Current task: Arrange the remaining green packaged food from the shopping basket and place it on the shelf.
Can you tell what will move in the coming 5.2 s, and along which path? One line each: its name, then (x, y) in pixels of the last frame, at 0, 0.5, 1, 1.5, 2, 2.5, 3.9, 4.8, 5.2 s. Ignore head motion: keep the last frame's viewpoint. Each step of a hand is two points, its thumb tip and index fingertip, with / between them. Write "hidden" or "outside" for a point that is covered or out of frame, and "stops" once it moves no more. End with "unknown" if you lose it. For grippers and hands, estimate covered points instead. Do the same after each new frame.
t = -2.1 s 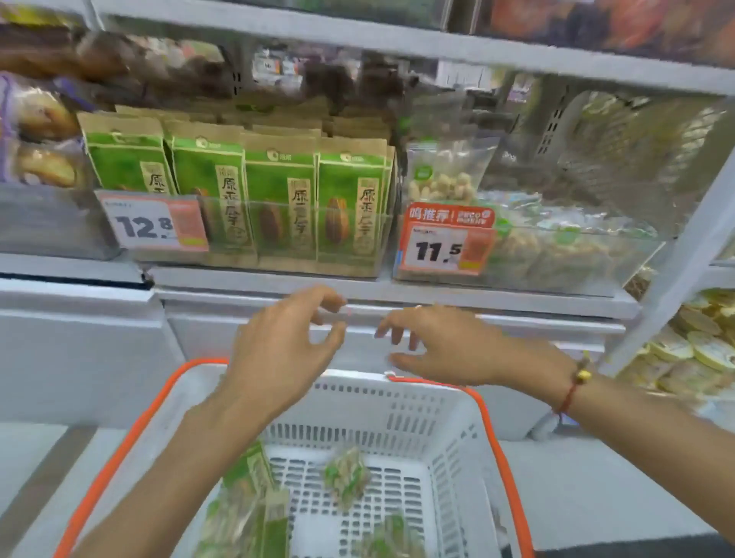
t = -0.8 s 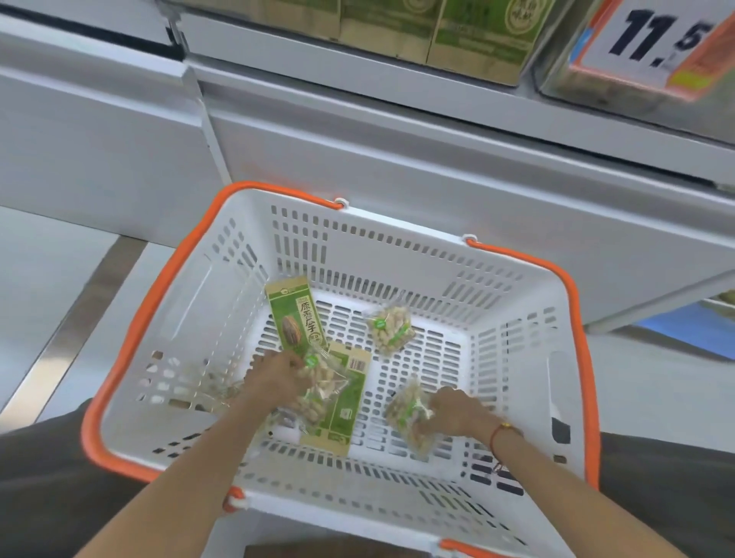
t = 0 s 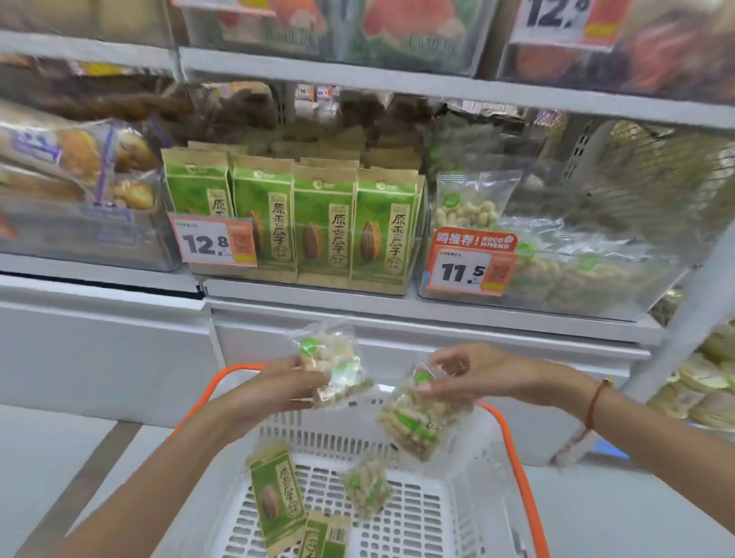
clear bag of nuts with green label: (331, 364) (435, 344) (631, 157) (580, 137) (528, 155) (542, 148) hidden hidden hidden
clear bag of nuts with green label: (419, 418) (443, 355) (615, 191) (580, 145) (529, 160) (541, 156) hidden hidden hidden
clear bag of nuts with green label: (367, 488) (367, 488) hidden hidden hidden hidden (373, 506) (364, 472) (416, 401)
clear bag of nuts with green label: hidden hidden hidden hidden hidden hidden outside (314, 442) (361, 390)
left hand: (334, 377)/(332, 375) (433, 387)/(419, 336) (534, 203)/(503, 167) (497, 191)/(456, 164) (496, 191)/(458, 160) (502, 189)/(475, 136) outside (299, 435)/(310, 436) (360, 391)/(355, 380)
right hand: (411, 387)/(426, 388) (414, 327)/(419, 305) (565, 211)/(547, 223) (554, 131)/(555, 140) (497, 176)/(509, 165) (525, 186)/(538, 166) (384, 508)/(377, 486) (363, 453)/(356, 437) (417, 393)/(422, 371)

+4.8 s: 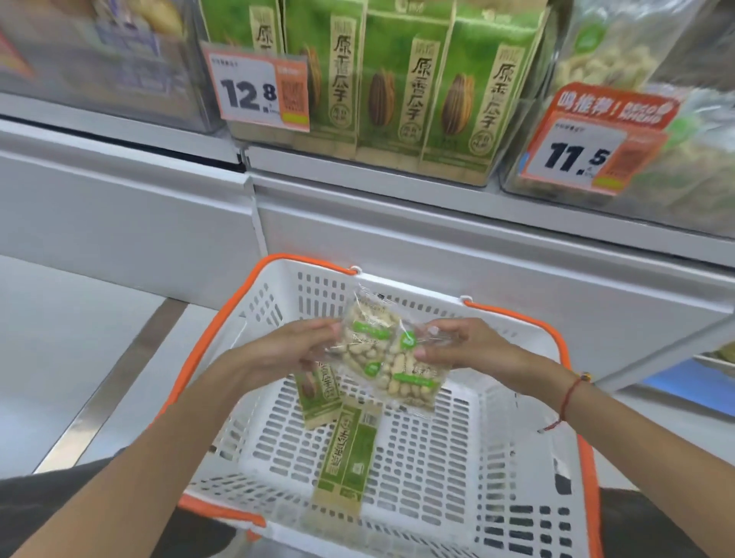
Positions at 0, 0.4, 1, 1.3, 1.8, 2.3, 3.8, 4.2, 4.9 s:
clear bag of nuts with green label: (413, 372) (495, 306) (640, 181) outside outside outside hidden hidden hidden
clear bag of nuts with green label: (367, 336) (426, 288) (589, 154) outside outside outside hidden hidden hidden
green sunflower seed packet: (348, 456) (348, 456) (348, 456) (348, 456) (348, 456) (348, 456) (348, 456) (347, 435) (387, 327)
left hand: (349, 328)/(357, 331) (426, 289)/(416, 279) (622, 89)/(597, 140) outside/(710, 60) outside (639, 29)/outside (327, 414)/(325, 403) (325, 383)/(300, 383) (322, 371)/(325, 375)
right hand: (416, 354)/(408, 338) (502, 297)/(505, 275) (665, 149)/(707, 89) outside outside outside (416, 413)/(415, 399) (344, 452)/(364, 444) (403, 334)/(396, 317)

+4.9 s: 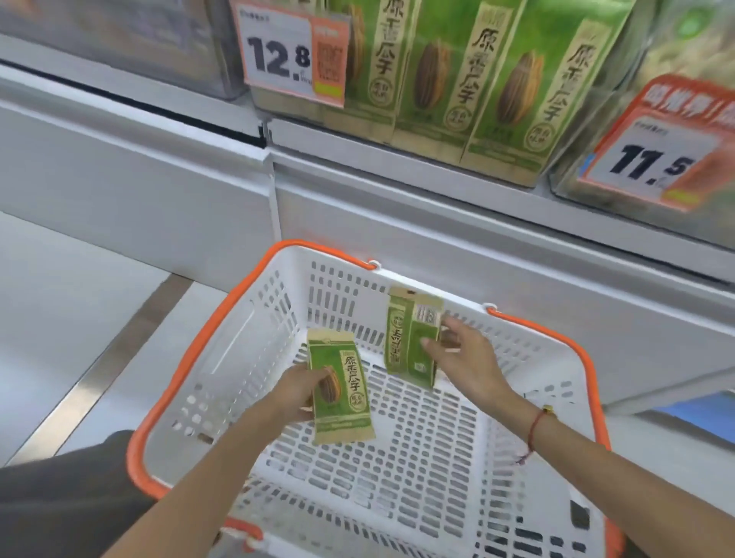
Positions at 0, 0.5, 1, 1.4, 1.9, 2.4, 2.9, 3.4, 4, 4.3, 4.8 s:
green sunflower seed packet: (340, 387) (435, 282) outside outside outside (587, 34) (552, 87) (552, 95) (548, 88) stops
green sunflower seed packet: (412, 337) (451, 267) outside outside outside outside (589, 45) (595, 51) hidden hidden hidden
left hand: (330, 370)/(333, 373) (419, 229)/(430, 241) outside outside outside outside (566, 48)/outside (577, 38)/outside (551, 55)/outside (557, 52)/outside (460, 40)/outside
right hand: (421, 339)/(415, 320) (490, 305)/(436, 279) outside outside outside outside (569, 47)/(597, 8) (598, 33)/outside (573, 36)/outside (578, 41)/outside (546, 47)/outside

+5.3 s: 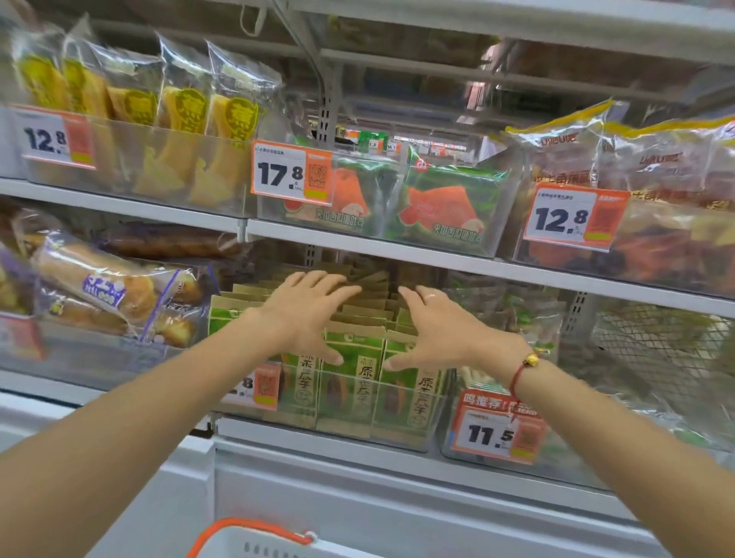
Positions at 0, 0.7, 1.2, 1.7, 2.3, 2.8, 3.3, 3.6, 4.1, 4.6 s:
left hand: (347, 356)/(360, 281) (320, 345)/(322, 283) (264, 352)/(277, 308) (279, 352)/(297, 276) (450, 341)/(445, 292) (482, 357)/(474, 336) (491, 369)/(464, 312) (508, 370)/(469, 306) (524, 339)/(531, 312) (501, 339)/(503, 309)
right hand: (380, 366)/(399, 287) (360, 347)/(382, 277) (345, 361)/(338, 310) (343, 339)/(347, 271) (488, 360)/(479, 300) (492, 368)/(489, 348) (491, 325)/(487, 319) (517, 321)/(501, 311) (550, 352)/(547, 337) (514, 355)/(518, 346)

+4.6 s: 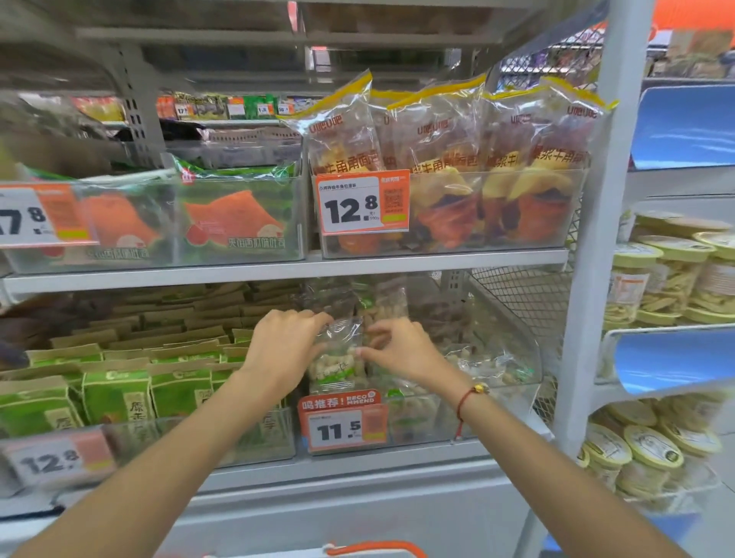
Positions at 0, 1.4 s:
left hand: (337, 335)/(340, 301) (421, 374)/(427, 348)
right hand: (355, 346)/(368, 330) (459, 353)/(467, 339)

